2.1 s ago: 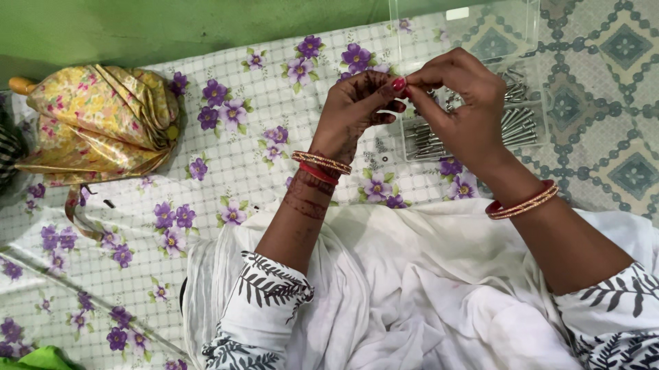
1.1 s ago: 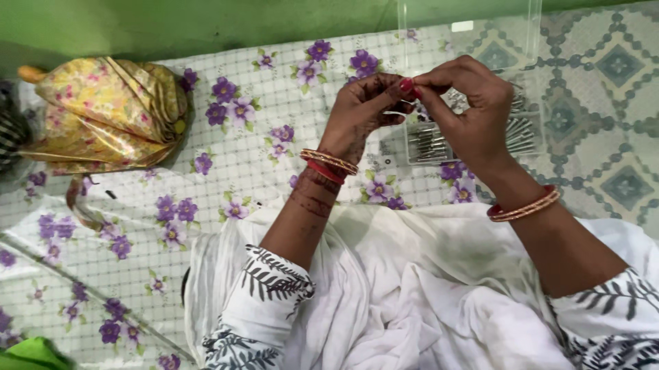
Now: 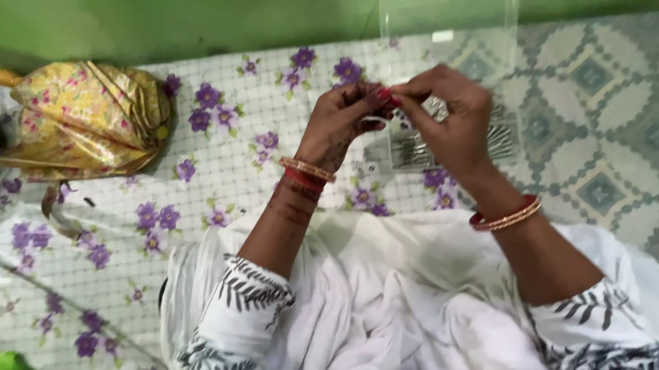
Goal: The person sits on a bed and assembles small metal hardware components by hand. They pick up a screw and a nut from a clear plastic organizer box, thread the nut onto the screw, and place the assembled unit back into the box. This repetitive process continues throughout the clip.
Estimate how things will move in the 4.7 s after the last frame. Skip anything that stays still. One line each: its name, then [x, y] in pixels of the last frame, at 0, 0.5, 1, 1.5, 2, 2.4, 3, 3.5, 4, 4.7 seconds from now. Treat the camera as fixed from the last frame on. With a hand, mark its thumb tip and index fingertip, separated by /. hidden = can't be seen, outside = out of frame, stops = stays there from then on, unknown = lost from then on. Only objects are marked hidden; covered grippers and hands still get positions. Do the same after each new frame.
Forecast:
left hand: [377, 94]/[386, 93] [379, 95]/[386, 93] [377, 93]/[386, 91] [360, 144]/[359, 141] [372, 149]/[371, 142] [377, 132]/[375, 128] [375, 100]/[373, 62] [383, 89]/[386, 64] [386, 90]/[390, 89] [387, 85]/[393, 84]
right hand: [398, 95]/[397, 87] [402, 94]/[402, 86] [400, 98]/[401, 91] [425, 104]/[427, 108] [413, 113]/[419, 111] [406, 116]/[408, 111] [391, 103]/[386, 87] [396, 93]/[398, 83] [401, 93]/[400, 80] [405, 87]/[407, 79]

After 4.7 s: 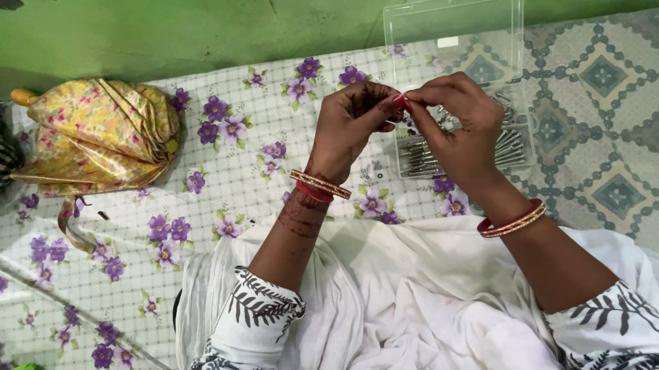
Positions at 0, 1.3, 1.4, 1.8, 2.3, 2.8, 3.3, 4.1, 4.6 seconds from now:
small metal screw: [403, 97] [452, 151] [457, 158] [469, 165] hidden hidden hidden hidden hidden
left hand: [392, 99]/[398, 97] [437, 140]/[436, 139] [443, 144]/[441, 142] [458, 139]/[456, 143] [440, 125]/[436, 121] [305, 149]/[302, 145] [323, 131]/[315, 126] [368, 177]/[350, 153] [366, 161]/[366, 159]
right hand: [410, 101]/[412, 93] [466, 164]/[472, 164] [473, 180]/[478, 182] [489, 203]/[493, 200] [505, 114]/[501, 133] [433, 127]/[432, 127] [411, 130]/[411, 122] [499, 134]/[497, 128] [479, 141]/[477, 136]

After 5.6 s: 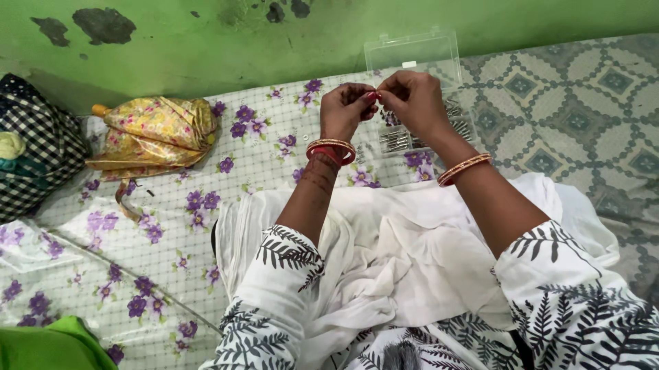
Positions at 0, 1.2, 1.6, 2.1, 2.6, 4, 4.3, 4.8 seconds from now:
small metal screw: [376, 92] [393, 69] [400, 62] [402, 64] [410, 53] hidden hidden hidden
left hand: [370, 93]/[371, 91] [389, 68]/[387, 70] [395, 62]/[397, 69] [398, 61]/[399, 67] [401, 51]/[402, 58] [364, 148]/[359, 151] [363, 168]/[358, 169] [350, 169]/[340, 158]
right hand: [380, 93]/[381, 92] [397, 68]/[399, 68] [404, 63]/[407, 63] [411, 66]/[409, 58] [411, 55]/[414, 55] [428, 131]/[431, 132] [437, 132]/[436, 131] [445, 127]/[441, 124]

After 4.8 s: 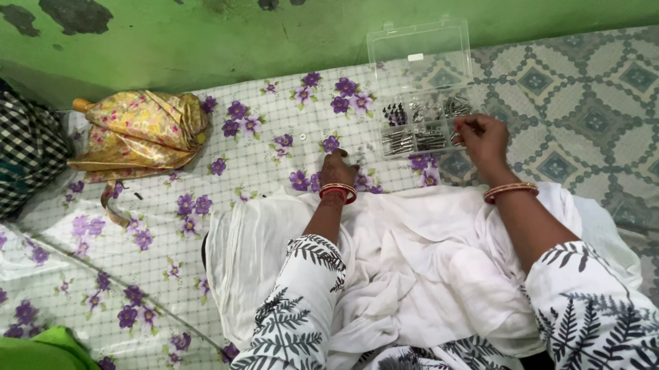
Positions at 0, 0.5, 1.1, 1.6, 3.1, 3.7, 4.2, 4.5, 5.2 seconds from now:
small metal screw: hidden hidden hidden [409, 82] [439, 4] outside [468, 6] hidden hidden
left hand: [356, 167]/[345, 155] [347, 158]/[351, 158] [371, 122]/[364, 114] [408, 78]/[385, 44] outside/[412, 6] outside/[435, 1] outside/[441, 21] [405, 110]/[400, 114] [378, 174]/[378, 172]
right hand: [461, 125]/[457, 121] [452, 131]/[447, 126] [444, 117]/[439, 109] [420, 86]/[414, 76] [450, 21]/[454, 12] [472, 10]/outside [468, 13]/[470, 17] [466, 91]/[470, 89] [464, 137]/[465, 140]

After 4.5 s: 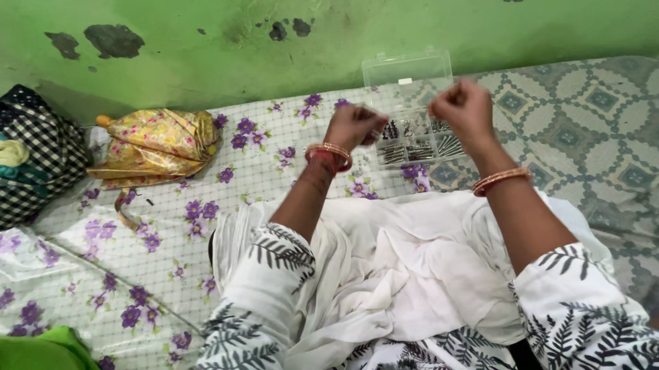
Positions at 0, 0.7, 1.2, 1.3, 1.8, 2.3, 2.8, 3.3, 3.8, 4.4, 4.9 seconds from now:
small metal screw: hidden hidden hidden hidden hidden [405, 105] [423, 77] [427, 74] [430, 70] [427, 72] [409, 82]
left hand: [386, 118]/[382, 122] [368, 184]/[368, 183] [356, 181]/[353, 181] [356, 182]/[354, 179] [377, 151]/[375, 148] [401, 106]/[402, 96] [415, 74]/[413, 61] [416, 70]/[417, 75] [419, 67]/[418, 72] [420, 67]/[419, 76] [407, 73]/[419, 84]
right hand: [437, 102]/[440, 100] [443, 147]/[444, 150] [437, 149]/[439, 149] [437, 149]/[438, 148] [423, 155]/[420, 151] [411, 108]/[412, 101] [429, 78]/[432, 72] [434, 73]/[438, 70] [435, 75]/[437, 64] [432, 77]/[438, 69] [424, 90]/[418, 81]

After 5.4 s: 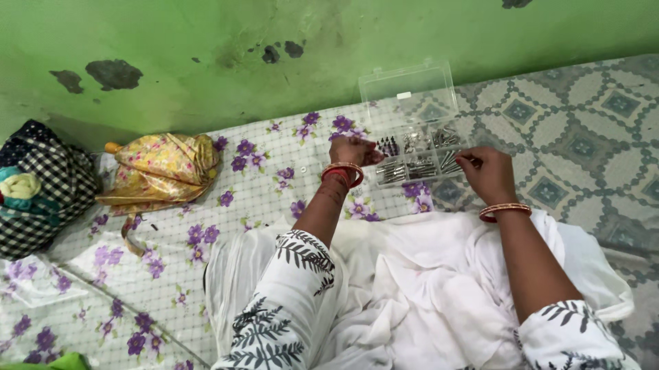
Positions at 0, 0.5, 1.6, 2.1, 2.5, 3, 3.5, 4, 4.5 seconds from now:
small metal screw: hidden hidden hidden hidden hidden hidden [397, 118] [390, 129] [391, 141]
left hand: [369, 145]/[367, 144] [370, 156]/[376, 155] [354, 201]/[345, 191] [352, 190]/[348, 189] [350, 190]/[350, 192] [346, 177]/[345, 178] [387, 117]/[383, 96] [382, 121]/[381, 108] [383, 135]/[388, 138]
right hand: [460, 162]/[462, 155] [451, 161]/[452, 156] [448, 160]/[449, 157] [447, 161]/[449, 158] [444, 163]/[446, 159] [442, 164]/[444, 159] [405, 123]/[402, 111] [395, 133]/[398, 131] [395, 147]/[396, 144]

